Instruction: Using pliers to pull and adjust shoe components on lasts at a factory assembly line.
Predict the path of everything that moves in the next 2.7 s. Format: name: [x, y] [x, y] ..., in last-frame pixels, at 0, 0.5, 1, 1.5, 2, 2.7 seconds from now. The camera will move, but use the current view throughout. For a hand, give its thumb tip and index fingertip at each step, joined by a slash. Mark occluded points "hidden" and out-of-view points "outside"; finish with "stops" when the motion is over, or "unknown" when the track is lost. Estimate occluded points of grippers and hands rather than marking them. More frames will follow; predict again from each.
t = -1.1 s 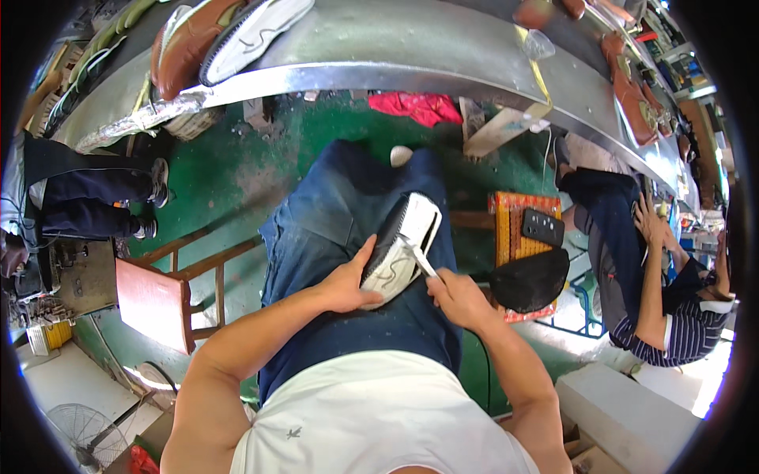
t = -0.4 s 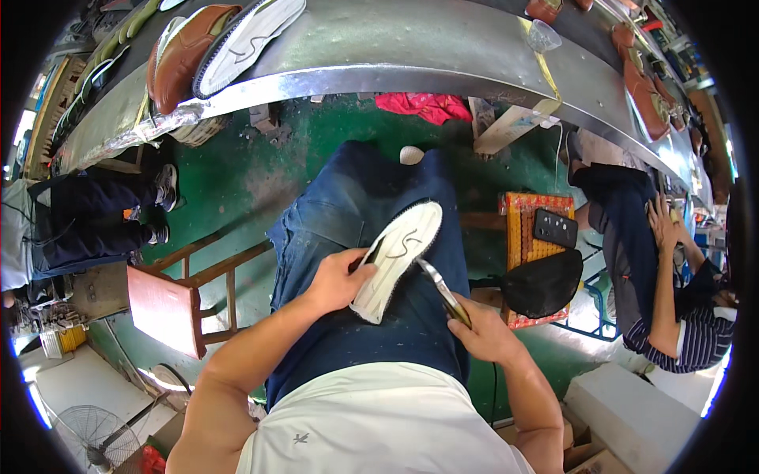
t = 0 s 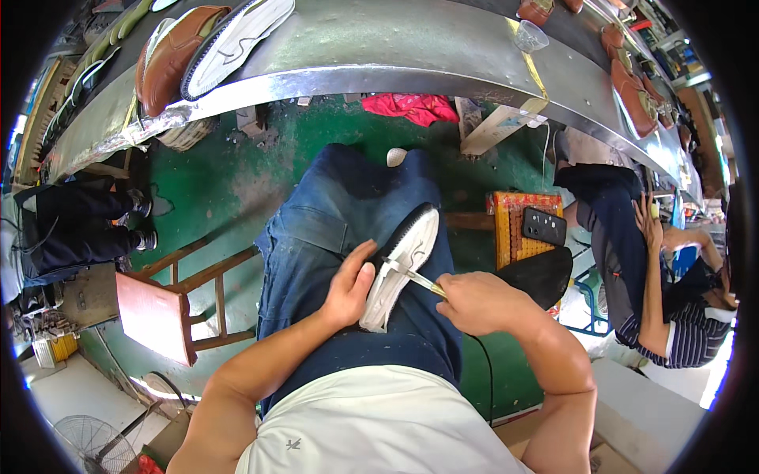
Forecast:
black shoe on a last with white sole: [400, 265] [393, 259] [397, 258] [399, 263] [393, 258] [387, 74]
metal lasting pliers: [420, 280] [418, 263] [431, 271] [423, 247] [407, 276] [441, 273]
left hand: [373, 269]/[377, 254] [385, 264]/[376, 233] [385, 267]/[396, 235] [386, 281]/[380, 236] [371, 290]/[365, 242] [340, 62]/[412, 71]
right hand: [438, 308]/[446, 293] [436, 283]/[439, 258] [436, 293]/[427, 294] [429, 264]/[436, 275] [422, 301]/[426, 302] [440, 283]/[433, 293]

